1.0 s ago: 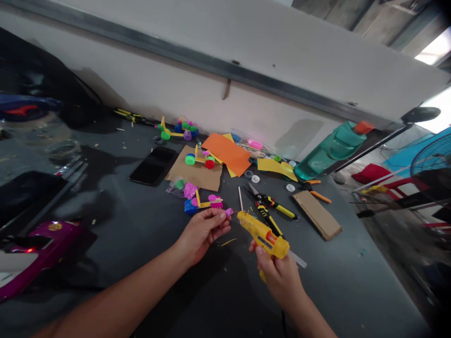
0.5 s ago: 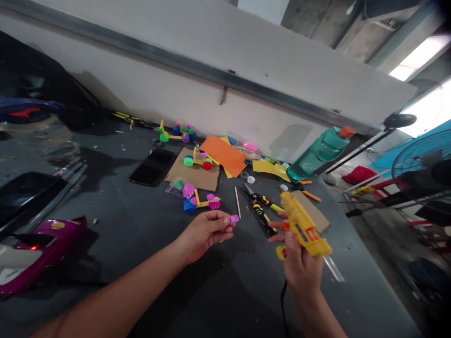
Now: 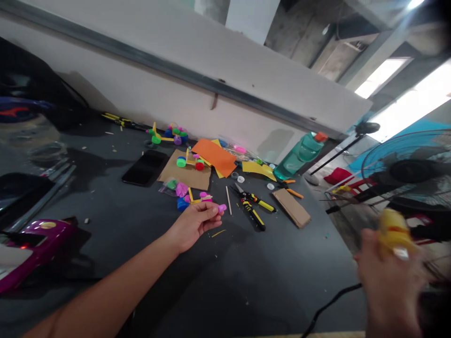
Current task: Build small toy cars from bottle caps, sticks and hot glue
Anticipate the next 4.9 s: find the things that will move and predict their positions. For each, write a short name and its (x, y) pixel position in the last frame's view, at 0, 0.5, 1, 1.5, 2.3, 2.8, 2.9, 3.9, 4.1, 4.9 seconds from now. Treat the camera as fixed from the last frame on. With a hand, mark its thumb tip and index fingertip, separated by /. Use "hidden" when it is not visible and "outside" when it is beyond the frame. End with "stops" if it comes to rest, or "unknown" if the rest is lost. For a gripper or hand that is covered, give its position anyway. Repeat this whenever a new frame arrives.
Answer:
yellow hot glue gun: (395, 237) (300, 220) (295, 215) stops
small pink plastic piece: (222, 208) (223, 209) (224, 209) (222, 208) (222, 215) (213, 194) (212, 195) (207, 196) stops
left hand: (219, 208)/(218, 208) (221, 209)/(219, 209) (221, 209)/(219, 210) (221, 209)/(217, 210) (223, 216)/(222, 213) (193, 190)/(195, 184) (197, 194)/(200, 185) (199, 198)/(204, 193) stops
right hand: (360, 233)/(371, 237) (296, 224)/(306, 222) (288, 212)/(294, 201) (309, 152)/(292, 152) (224, 213)/(224, 214) (216, 195)/(216, 194) (214, 196)/(214, 194) (209, 197)/(209, 195) (209, 197)/(208, 194) (215, 199)/(209, 194)

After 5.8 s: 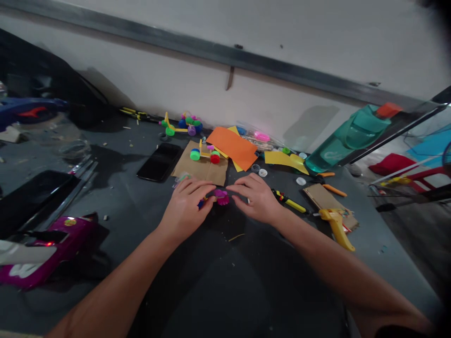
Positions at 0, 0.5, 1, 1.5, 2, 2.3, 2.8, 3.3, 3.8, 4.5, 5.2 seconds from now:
small pink plastic piece: (223, 194) (223, 194) (222, 194) (223, 193) (222, 193) (222, 193) (234, 138) hidden hidden hidden hidden
toy car with pink and blue bottle-cap wheels: (212, 199) (212, 199) (212, 199) (212, 198) (208, 198) (208, 198) (217, 142) (177, 131) stops
clear bag of pink and green pieces: (188, 185) (188, 185) (188, 185) (188, 185) (188, 185) (188, 185) (188, 185) (188, 185) (188, 185) (175, 180) (163, 184)
left hand: (212, 197)/(219, 188) (212, 197)/(219, 189) (212, 198)/(217, 189) (212, 197)/(218, 188) (191, 178)/(192, 167) (185, 174)/(186, 166) (192, 185)/(199, 177) (208, 201)/(218, 195) (209, 202)/(219, 196) (189, 185)/(198, 174) (188, 184)/(198, 174)
right hand: (235, 198)/(225, 190) (234, 201)/(224, 194) (232, 201)/(224, 196) (233, 199)/(224, 193) (221, 204)/(218, 185) (220, 205)/(216, 194) (224, 154)/(227, 147) (188, 138)/(190, 135) (187, 139)/(188, 136) (188, 138)/(190, 136) (213, 164)/(211, 153)

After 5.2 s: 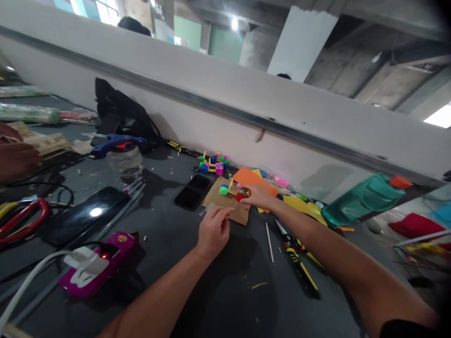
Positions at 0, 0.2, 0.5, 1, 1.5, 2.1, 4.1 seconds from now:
clear bag of pink and green pieces: (203, 214) (210, 216) (221, 219) (219, 216) (225, 216) stops
thin wooden stick: (269, 242) (269, 242) (269, 242) (269, 242) (269, 238) (256, 248) (298, 311)
left hand: (225, 218)/(235, 211) (224, 218)/(234, 210) (216, 211)/(223, 202) (223, 221)/(218, 207) (246, 238)/(249, 232) (262, 252)/(258, 258) (298, 326)/(288, 337)
right hand: (242, 201)/(239, 190) (240, 202)/(239, 195) (240, 206)/(239, 196) (280, 233)/(278, 221) (276, 254)/(275, 258) (292, 250)/(301, 236) unknown

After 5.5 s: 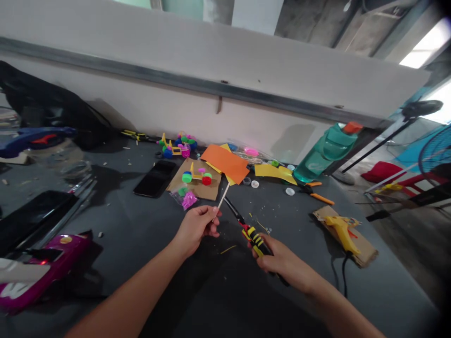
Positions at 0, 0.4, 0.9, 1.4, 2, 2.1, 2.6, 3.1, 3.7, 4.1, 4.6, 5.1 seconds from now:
thin wooden stick: (221, 200) (226, 201) (233, 202) (233, 203) (235, 205) stops
yellow and black cutting pliers: (254, 238) (253, 244) (255, 244) (251, 245) (247, 249) (247, 249) (245, 249) (243, 248) (243, 249) (241, 251) stops
left hand: (220, 207)/(219, 215) (221, 208)/(220, 217) (220, 209)/(221, 222) (220, 213)/(218, 224) (221, 213)/(219, 225) (221, 211)/(220, 224) (219, 211)/(216, 224) (219, 210)/(214, 224) (218, 205)/(217, 223) (216, 203)/(215, 226) stops
right hand: (262, 264)/(254, 253) (264, 271)/(258, 262) (264, 270)/(258, 262) (258, 276)/(257, 269) (255, 280)/(248, 269) (255, 280)/(248, 268) (254, 280)/(249, 270) (250, 280)/(247, 270) (248, 281)/(242, 268) (248, 287)/(240, 267) unknown

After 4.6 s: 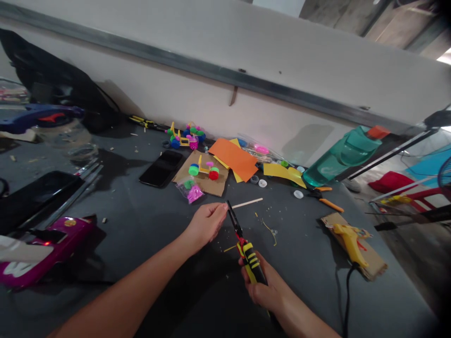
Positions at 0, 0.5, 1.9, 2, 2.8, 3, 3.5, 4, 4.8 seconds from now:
yellow and black cutting pliers: (249, 254) (248, 254) (245, 241) stops
left hand: (229, 204)/(220, 222) (231, 205)/(220, 221) (229, 198)/(222, 212) stops

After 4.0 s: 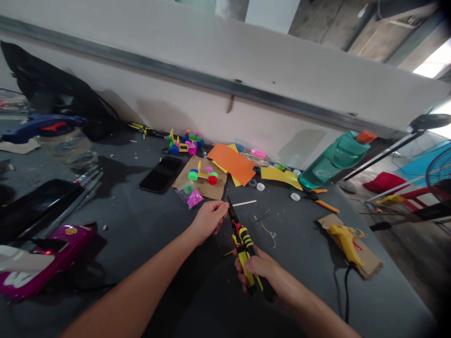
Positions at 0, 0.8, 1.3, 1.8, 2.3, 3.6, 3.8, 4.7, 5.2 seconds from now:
thin wooden stick: (242, 204) (240, 203) (239, 201) (241, 202) (241, 201) (239, 200) (240, 200) (253, 202) (261, 203)
yellow and black cutting pliers: (245, 243) (244, 243) (243, 244) (244, 244) (244, 244) (244, 243) (244, 244) (244, 243) (255, 228)
right hand: (241, 265)/(236, 252) (242, 264)/(236, 250) (243, 265)/(236, 251) (245, 267)/(237, 253) (240, 267)/(236, 255) (246, 264)/(236, 252) (245, 266)/(236, 252) (241, 267)/(240, 254) (250, 246)/(248, 233)

